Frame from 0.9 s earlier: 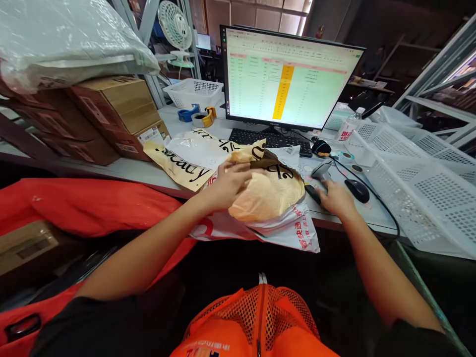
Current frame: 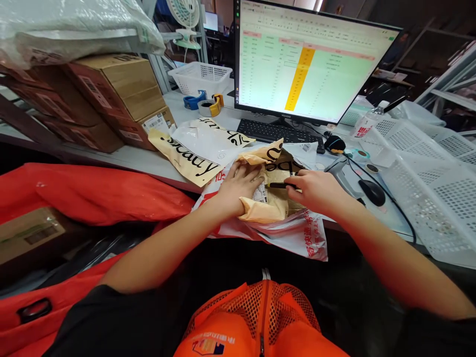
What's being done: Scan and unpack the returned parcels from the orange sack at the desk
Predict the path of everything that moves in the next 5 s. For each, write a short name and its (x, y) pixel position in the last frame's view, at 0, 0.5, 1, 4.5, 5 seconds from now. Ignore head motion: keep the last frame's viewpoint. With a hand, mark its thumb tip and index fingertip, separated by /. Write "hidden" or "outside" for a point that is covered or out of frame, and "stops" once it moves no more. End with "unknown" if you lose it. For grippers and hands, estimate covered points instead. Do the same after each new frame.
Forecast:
torn yellow mailer bag: (266, 188) (283, 191) (276, 187) (291, 214) (292, 208)
black and yellow utility knife: (286, 185) (335, 181) (343, 200) stops
left hand: (260, 196)/(265, 179) (270, 188)/(275, 183) (284, 183)/(282, 178) (310, 191)/(311, 186) (319, 197)/(310, 183)
right hand: (290, 187)/(288, 187) (342, 192)/(341, 184) (291, 193)/(287, 186) (319, 217)/(317, 232) (324, 215)/(320, 229)

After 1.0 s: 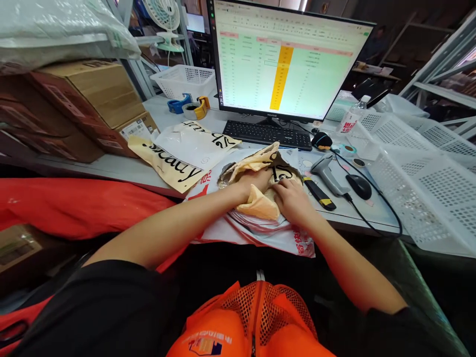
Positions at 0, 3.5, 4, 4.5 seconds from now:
white JDL mailer bag with red print: (257, 230) (257, 230) (257, 230) (235, 263)
torn yellow mailer bag: (262, 188) (280, 218) (281, 212) (282, 240)
left hand: (270, 183)/(269, 178) (294, 190)/(296, 186) (305, 196)/(297, 182) (292, 231)/(292, 220)
right hand: (277, 193)/(273, 186) (301, 216)/(301, 232) (306, 215)/(304, 229) (311, 224)/(311, 210)

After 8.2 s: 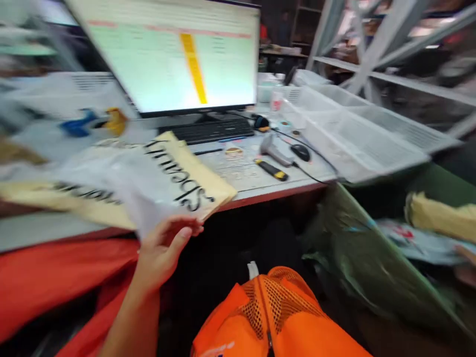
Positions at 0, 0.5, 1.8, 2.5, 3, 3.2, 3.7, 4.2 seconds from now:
yellow and clear Sbeauty pouch: (164, 183) (180, 188) (216, 153) (207, 176) (206, 178) (207, 177) (189, 175) hidden
yellow and clear Sbeauty pouch: (215, 186) (222, 188) (223, 192) (233, 188) (244, 184) stops
left hand: (190, 224)/(191, 221) (143, 213)/(128, 211) (140, 164)/(165, 164) (167, 181)/(166, 182) (166, 181)/(166, 184) (166, 181)/(166, 184) (146, 183)/(148, 182) unknown

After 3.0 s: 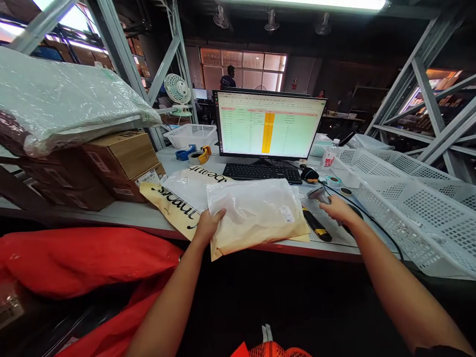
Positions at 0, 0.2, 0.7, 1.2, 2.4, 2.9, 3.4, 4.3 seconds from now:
yellow and clear Sbeauty pouch: (193, 182) (193, 182) (193, 182) (193, 182) (193, 182) (198, 190) (185, 163) (272, 215)
yellow and clear Sbeauty pouch: (254, 213) (255, 212) (245, 208) hidden (260, 209) stops
grey barcode scanner: (321, 196) (325, 205) (319, 204) (326, 203) (284, 217) (285, 217) (283, 216) (348, 191)
left hand: (227, 207)/(224, 208) (227, 207)/(224, 208) (217, 205)/(215, 204) unknown
right hand: (318, 204)/(322, 206) (330, 216)/(337, 218) (326, 218)/(331, 219) (333, 218)/(344, 220) (291, 229)/(292, 228) (290, 228)/(292, 228) (290, 227)/(293, 228) (343, 208)/(351, 212)

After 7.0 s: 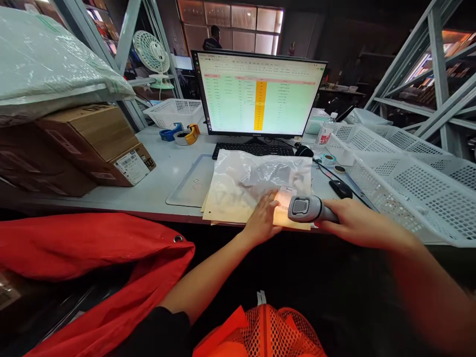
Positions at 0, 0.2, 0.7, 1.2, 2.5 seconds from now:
yellow and clear Sbeauty pouch: (257, 186) (258, 191) (259, 190) (259, 188) (264, 176)
grey barcode scanner: (311, 209) (325, 178) (323, 212) (325, 178) (326, 193)
left hand: (277, 226)/(282, 207) (270, 227)/(279, 207) (265, 225)/(273, 198) (262, 215)/(272, 193) (242, 190)/(252, 173)
right hand: (318, 223)/(315, 219) (323, 191)/(325, 191) (326, 227)/(324, 224) (323, 186)/(327, 179) (295, 215)/(290, 205)

